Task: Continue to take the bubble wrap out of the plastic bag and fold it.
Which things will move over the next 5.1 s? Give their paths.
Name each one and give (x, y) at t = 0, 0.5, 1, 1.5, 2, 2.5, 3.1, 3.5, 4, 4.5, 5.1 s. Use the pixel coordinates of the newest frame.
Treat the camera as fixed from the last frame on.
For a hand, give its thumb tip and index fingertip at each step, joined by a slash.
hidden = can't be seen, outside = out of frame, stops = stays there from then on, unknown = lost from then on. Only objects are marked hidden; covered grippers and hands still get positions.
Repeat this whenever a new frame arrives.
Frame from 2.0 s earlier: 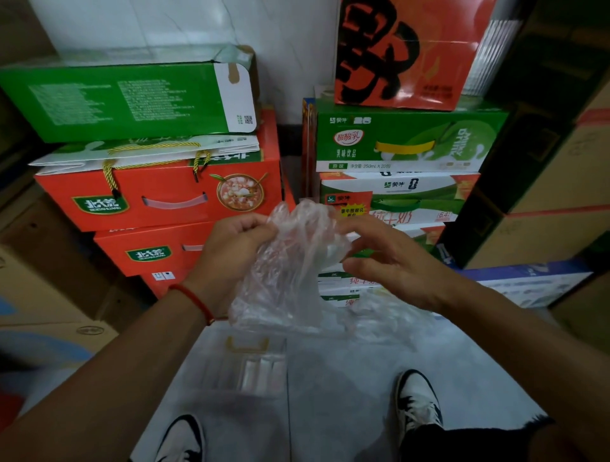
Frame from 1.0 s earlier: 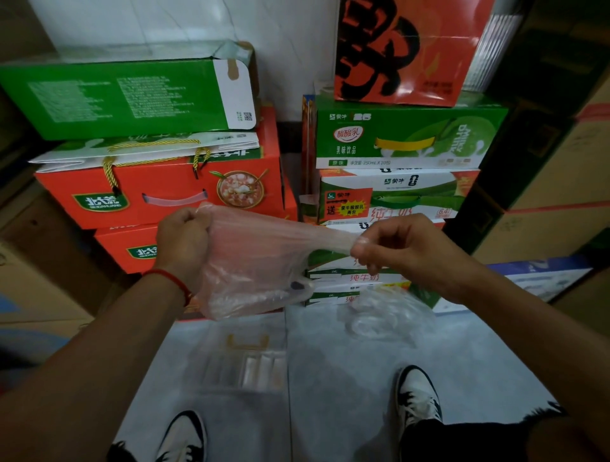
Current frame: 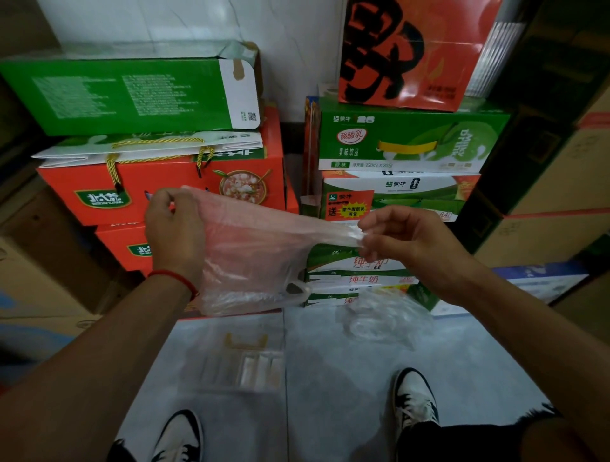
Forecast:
thin translucent plastic bag: (262, 250) (260, 246) (272, 244) (275, 244) (282, 242) (282, 281) (301, 282) (306, 252) (297, 281) (284, 278) (255, 272)
left hand: (183, 188)/(194, 204) (188, 180)/(197, 198) (197, 175)/(205, 194) (197, 177)/(206, 194) (226, 168)/(234, 184) (231, 178)/(232, 193) (278, 198)/(274, 208) (259, 237)/(251, 220) (265, 250)/(272, 218) (241, 211)/(246, 221) (205, 199)/(212, 219)
right hand: (368, 244)/(363, 232) (375, 240)/(366, 231) (389, 218)/(383, 226) (397, 210)/(390, 225) (392, 192)/(385, 188) (338, 254)/(340, 260) (318, 248)/(323, 256) (324, 234)/(330, 206) (304, 277)/(296, 251) (355, 203)/(346, 223) (358, 225)/(356, 279)

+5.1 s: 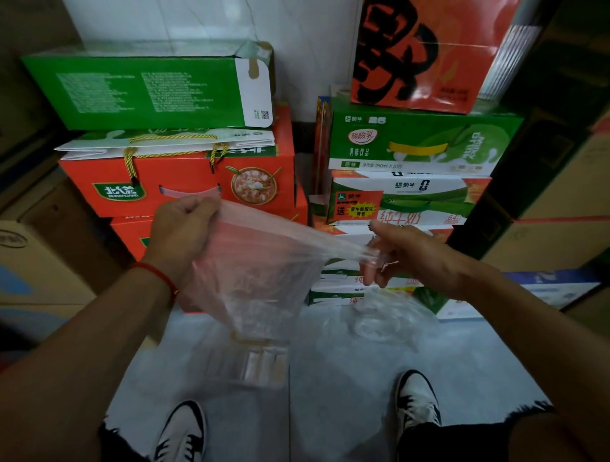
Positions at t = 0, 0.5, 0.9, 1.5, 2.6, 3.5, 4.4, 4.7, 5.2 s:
thin translucent plastic bag: (264, 267) (261, 246) (263, 241) (272, 243) (305, 304) (295, 307) (297, 233) (300, 255) (312, 254)
left hand: (218, 195)/(224, 214) (193, 181)/(205, 203) (194, 176)/(204, 203) (206, 188)/(210, 216) (319, 235)/(326, 236) (323, 270)/(325, 269) (247, 199)/(247, 213) (291, 229)/(291, 230) (244, 190)/(258, 207)
right hand: (367, 224)/(363, 277) (377, 232)/(369, 227) (376, 232)/(369, 223) (382, 227)/(381, 228) (331, 239)/(338, 242) (354, 212)/(354, 220) (412, 208)/(407, 218) (310, 229)/(312, 217) (340, 195)/(343, 222)

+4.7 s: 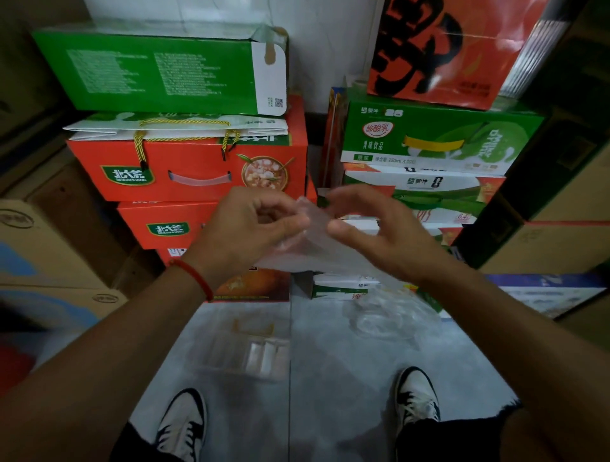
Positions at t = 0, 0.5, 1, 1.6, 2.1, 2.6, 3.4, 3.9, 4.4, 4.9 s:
thin translucent plastic bag: (315, 246) (326, 246) (330, 231) (334, 219) (334, 228) (332, 231) (335, 292) (328, 270) (325, 242) (330, 241)
left hand: (307, 219)/(307, 220) (261, 177)/(273, 195) (289, 225)/(296, 230) (286, 211)/(271, 186) (280, 216)/(288, 199) (281, 214)/(285, 209) (321, 254)/(316, 270) (303, 231)/(307, 240) (285, 212)/(279, 195) (294, 217)/(295, 200)
right hand: (327, 220)/(327, 208) (358, 186)/(358, 214) (370, 218)/(360, 237) (390, 207)/(397, 187) (395, 207)/(389, 201) (385, 218)/(385, 202) (365, 222)/(354, 206) (373, 232)/(367, 232) (372, 224)/(379, 188) (372, 221)/(369, 211)

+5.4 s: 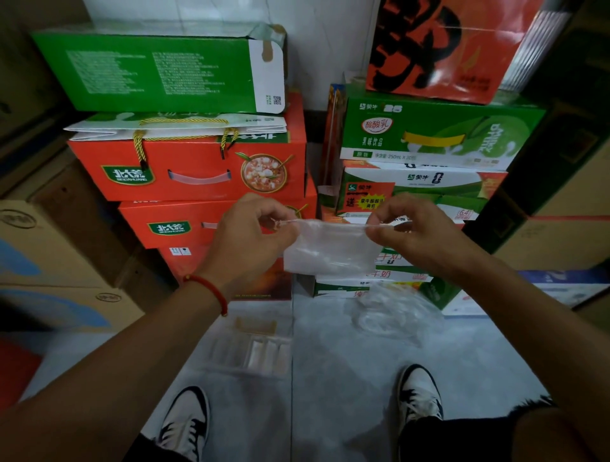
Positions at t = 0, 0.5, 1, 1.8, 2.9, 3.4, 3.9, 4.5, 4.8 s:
thin translucent plastic bag: (331, 248) (354, 256) (355, 266) (344, 270) (336, 240) (338, 240) (329, 239) (333, 237) (338, 233)
left hand: (294, 226)/(296, 224) (325, 253)/(327, 242) (315, 243)/(314, 236) (307, 229)/(310, 230) (314, 255)/(317, 241) (317, 257)/(318, 249) (302, 236)/(311, 223) (306, 224)/(319, 227) (316, 254)/(318, 245)
right hand: (367, 227)/(371, 231) (344, 225)/(349, 234) (360, 235)/(362, 229) (353, 211)/(350, 225) (339, 246)/(335, 247) (330, 249)/(328, 244) (347, 230)/(333, 221) (332, 237)/(336, 196) (321, 228)/(336, 212)

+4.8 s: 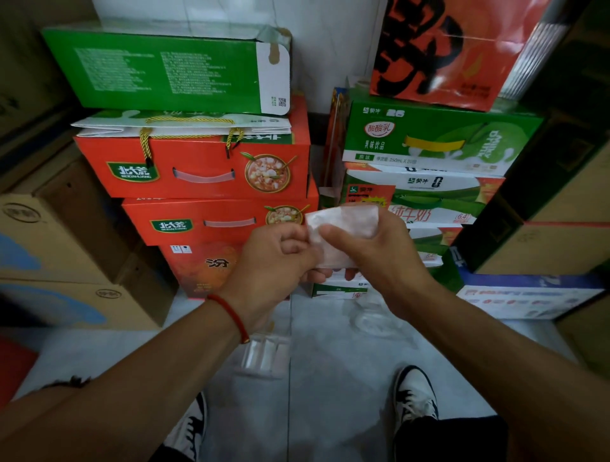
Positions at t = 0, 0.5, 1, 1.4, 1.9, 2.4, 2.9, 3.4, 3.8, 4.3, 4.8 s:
thin translucent plastic bag: (341, 233) (330, 227) (324, 213) (329, 215) (328, 215) (332, 219) (324, 213) (320, 214) (327, 218) (331, 229) (328, 210)
left hand: (319, 253)/(321, 244) (299, 198)/(302, 230) (300, 181)/(304, 209) (299, 182)/(301, 212) (301, 182)/(305, 213) (299, 184)/(300, 213) (294, 188)/(301, 204) (292, 192)/(307, 199) (314, 186)/(327, 193) (323, 204)/(329, 192) (354, 232)/(366, 227)
right hand: (325, 228)/(339, 213) (316, 192)/(317, 209) (335, 175)/(335, 222) (334, 162)/(310, 197) (344, 168)/(345, 216) (318, 182)/(312, 195) (334, 180)/(324, 188) (334, 177)/(315, 192) (341, 188)/(332, 188) (335, 196)/(313, 188) (338, 184)/(335, 189)

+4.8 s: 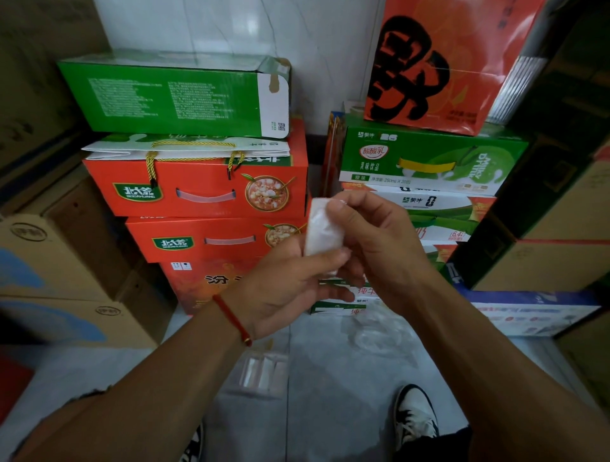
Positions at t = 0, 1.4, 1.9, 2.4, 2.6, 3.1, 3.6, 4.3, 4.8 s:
thin translucent plastic bag: (324, 231) (322, 234) (309, 225) (317, 226) (324, 223) (321, 221) (323, 230) (317, 243) (315, 240)
left hand: (349, 253)/(360, 248) (299, 212)/(304, 231) (284, 203)/(295, 223) (287, 205)/(299, 224) (297, 203)/(309, 223) (297, 229)/(309, 218) (303, 237)/(318, 228) (302, 236)/(306, 240) (295, 234)/(300, 239)
right hand: (333, 207)/(331, 212) (322, 202)/(314, 229) (328, 206)/(318, 220) (314, 233)/(307, 228) (324, 230)/(316, 224) (345, 234)/(325, 224) (335, 230)/(329, 226) (328, 242)/(327, 246) (332, 238)/(326, 241)

